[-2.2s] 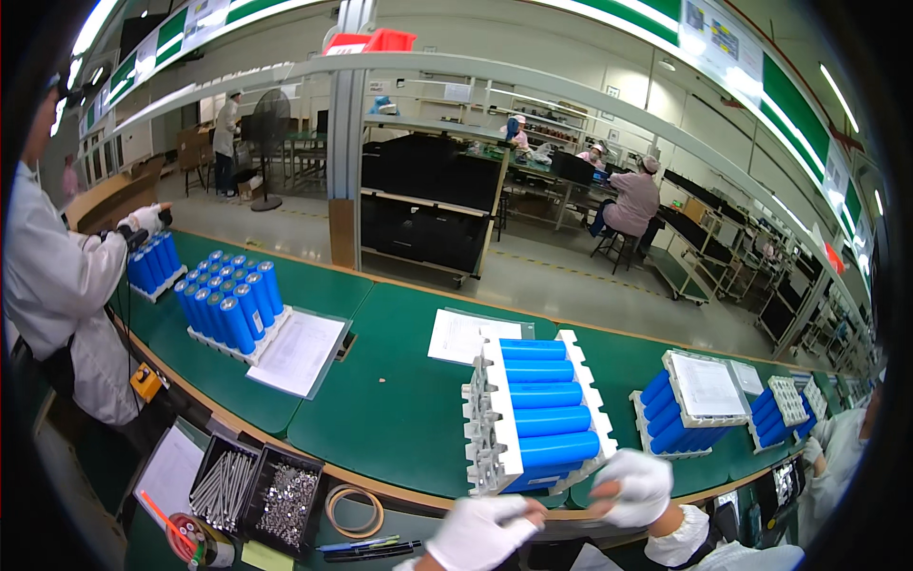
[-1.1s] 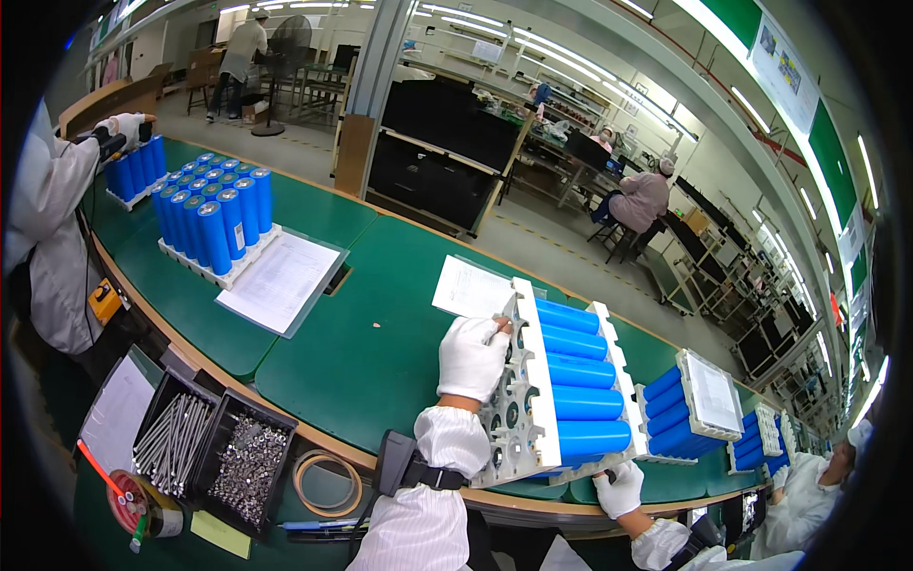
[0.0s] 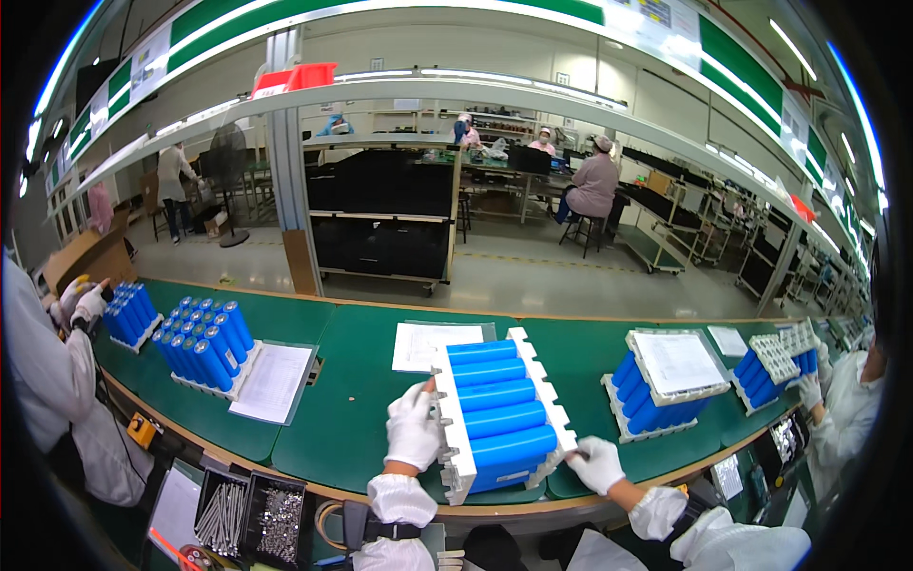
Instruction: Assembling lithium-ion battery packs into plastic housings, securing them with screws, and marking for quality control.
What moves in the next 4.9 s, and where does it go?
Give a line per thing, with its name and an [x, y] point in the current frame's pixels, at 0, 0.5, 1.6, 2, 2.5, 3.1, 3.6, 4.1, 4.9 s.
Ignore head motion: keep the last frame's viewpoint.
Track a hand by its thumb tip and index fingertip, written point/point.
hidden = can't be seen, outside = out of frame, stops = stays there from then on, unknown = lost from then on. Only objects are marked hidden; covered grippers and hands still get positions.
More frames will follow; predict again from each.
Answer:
blue battery pack with white holders: [496, 411] [496, 412] [496, 411] [504, 403] [504, 401] [483, 401] [481, 402] [477, 413] [469, 411]
left hand: [430, 415]/[434, 386] [472, 490]/[444, 454] [496, 483]/[462, 447] [515, 477]/[469, 448] [508, 471]/[461, 441] [486, 479]/[457, 450] [434, 467]/[409, 439] [330, 443]/[332, 435] [342, 449]/[340, 440]
right hand: [567, 456]/[571, 455] [572, 431]/[584, 432] [576, 437]/[575, 450] [575, 418]/[576, 440] [567, 339]/[551, 358] [515, 369]/[505, 374] [528, 308]/[526, 308] [477, 368]/[470, 355] [462, 356]/[455, 339]

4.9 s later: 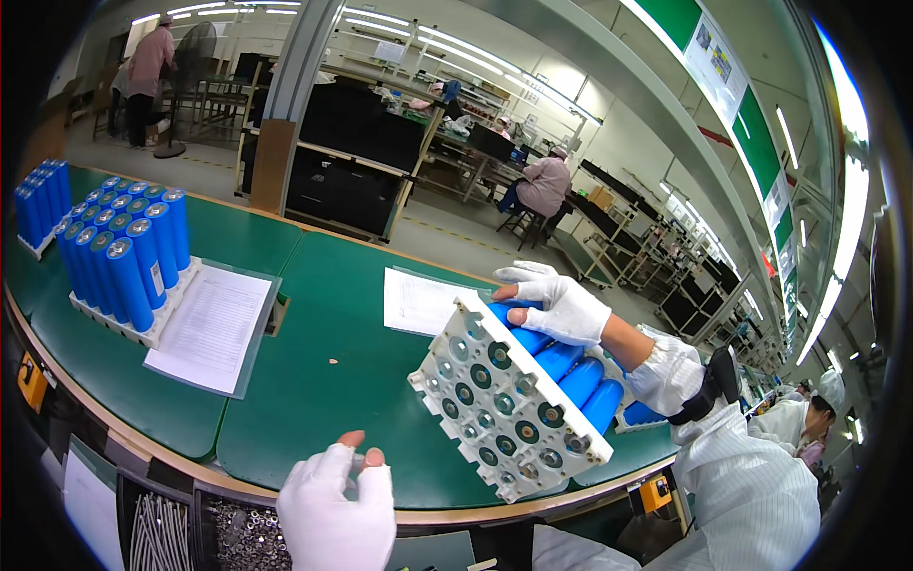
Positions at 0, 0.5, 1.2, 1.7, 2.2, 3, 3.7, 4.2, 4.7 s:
blue battery pack with white holders: [514, 393] [514, 388] [512, 388] [516, 390] [517, 387] [534, 381] [501, 378] [525, 386] [473, 381]
left hand: [373, 456]/[357, 438] [388, 454]/[366, 436] [405, 459]/[382, 444] [409, 460]/[389, 442] [446, 459]/[419, 444] [538, 481]/[475, 426] [544, 457]/[506, 425] [510, 420]/[510, 441] [590, 387]/[558, 395]
right hand: [511, 322]/[496, 300] [572, 387]/[560, 365] [565, 369]/[552, 353] [590, 384]/[580, 370] [605, 435]/[593, 408] [625, 381]/[617, 361] [533, 466]/[536, 452] [498, 519]/[487, 497] [701, 496]/[704, 503]

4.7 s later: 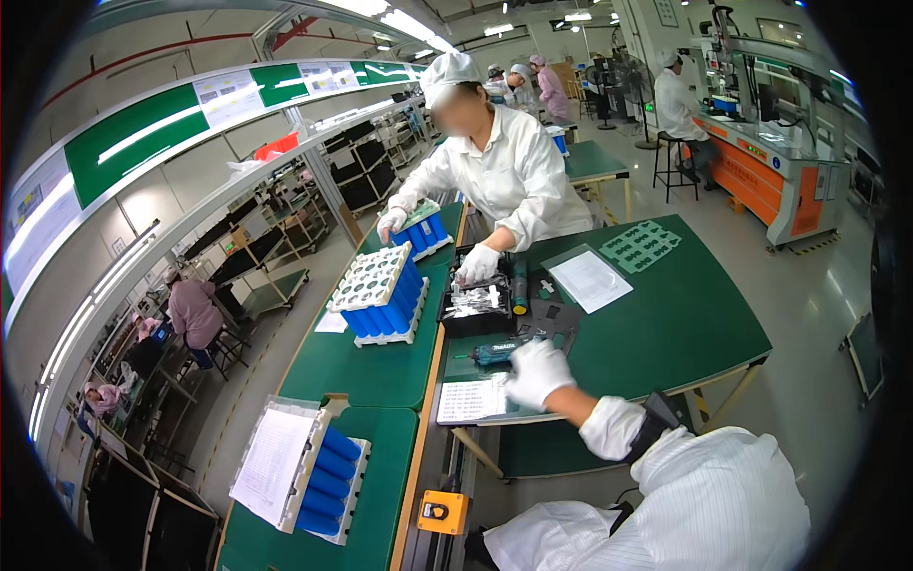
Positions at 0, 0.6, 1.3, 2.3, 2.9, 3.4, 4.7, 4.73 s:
teal cordless screwdriver: [502, 353] [472, 431] outside outside outside outside outside outside
right hand: [508, 381]/[525, 366] [487, 455]/[472, 433] outside outside outside outside/[285, 568] outside/[271, 564] outside/[271, 564]

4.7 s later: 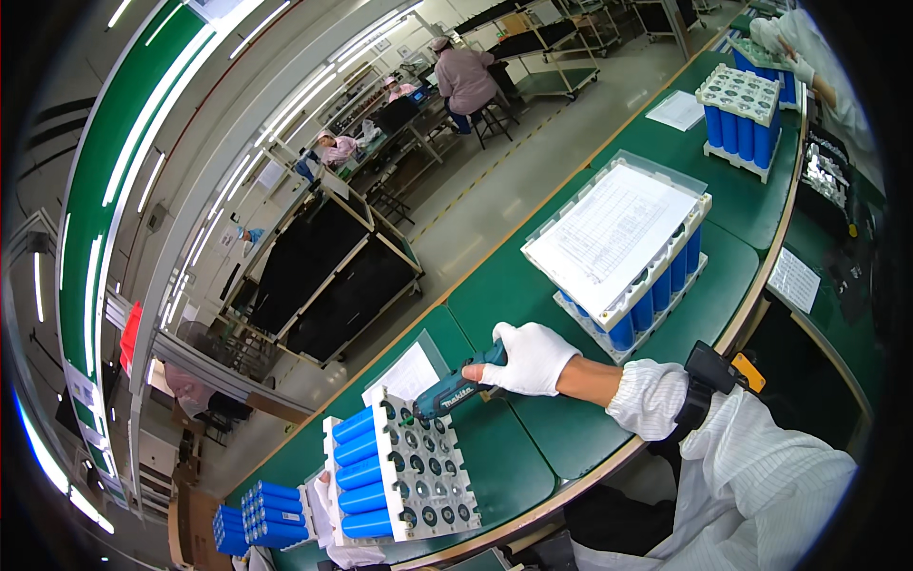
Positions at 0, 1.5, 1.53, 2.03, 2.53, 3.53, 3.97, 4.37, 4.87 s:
blue battery pack with white holders: [395, 471] [395, 469] [395, 471] [396, 467] [394, 468] hidden hidden hidden [379, 479]
teal cordless screwdriver: [455, 390] [464, 393] [463, 394] [467, 395] [465, 393] [761, 314] [862, 299] stops
left hand: [316, 476]/[336, 463] [321, 476]/[336, 464] [321, 477]/[336, 464] [325, 485]/[338, 473] [324, 485]/[335, 472] [799, 282]/[785, 283] [871, 330]/[869, 327] [812, 419]/[830, 393] [334, 448]/[335, 415]
right hand: [469, 375]/[510, 357] [479, 406]/[502, 366] [476, 404]/[501, 366] [488, 411]/[506, 368] [487, 406]/[506, 370] [771, 338]/[775, 309] unknown

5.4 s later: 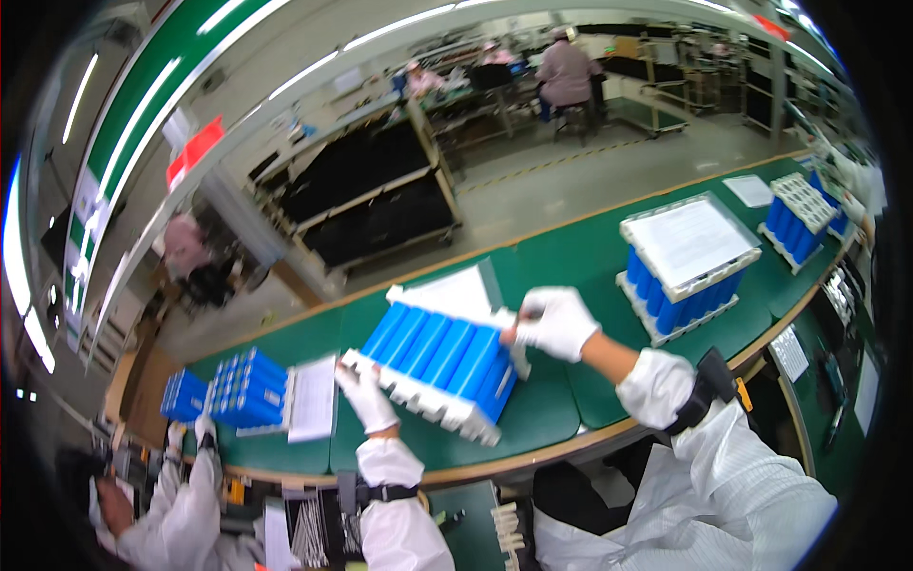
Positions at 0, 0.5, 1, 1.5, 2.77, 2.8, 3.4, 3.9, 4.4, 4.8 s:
blue battery pack with white holders: [435, 364] [446, 363] [449, 368] [457, 379] [453, 346] stops
left hand: [371, 365]/[345, 354] [383, 402]/[372, 385] [376, 414]/[374, 400] [377, 412]/[382, 408] [422, 478]/[433, 492] [428, 487]/[438, 499] [459, 543]/[464, 552] outside outside outside
right hand: [502, 340]/[524, 327] [527, 392]/[506, 301] [514, 384]/[527, 377] [520, 344]/[534, 347] [580, 389]/[596, 395] [588, 392]/[603, 396] [631, 389]/[641, 393] stops

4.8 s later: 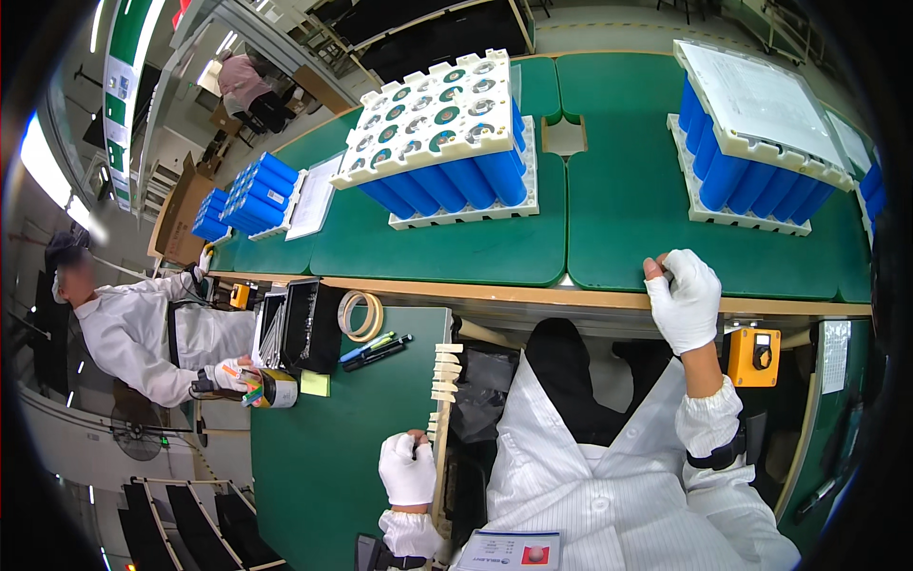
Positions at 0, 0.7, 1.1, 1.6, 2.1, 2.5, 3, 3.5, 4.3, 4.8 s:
left hand: [421, 439]/[419, 437] [418, 442]/[417, 441] [433, 449]/[419, 438] [431, 446]/[425, 433] [445, 442]/[443, 434] [448, 433]/[442, 432] [430, 448]/[435, 432] [430, 436]/[431, 430] [430, 431]/[425, 428] [396, 420]/[392, 415]

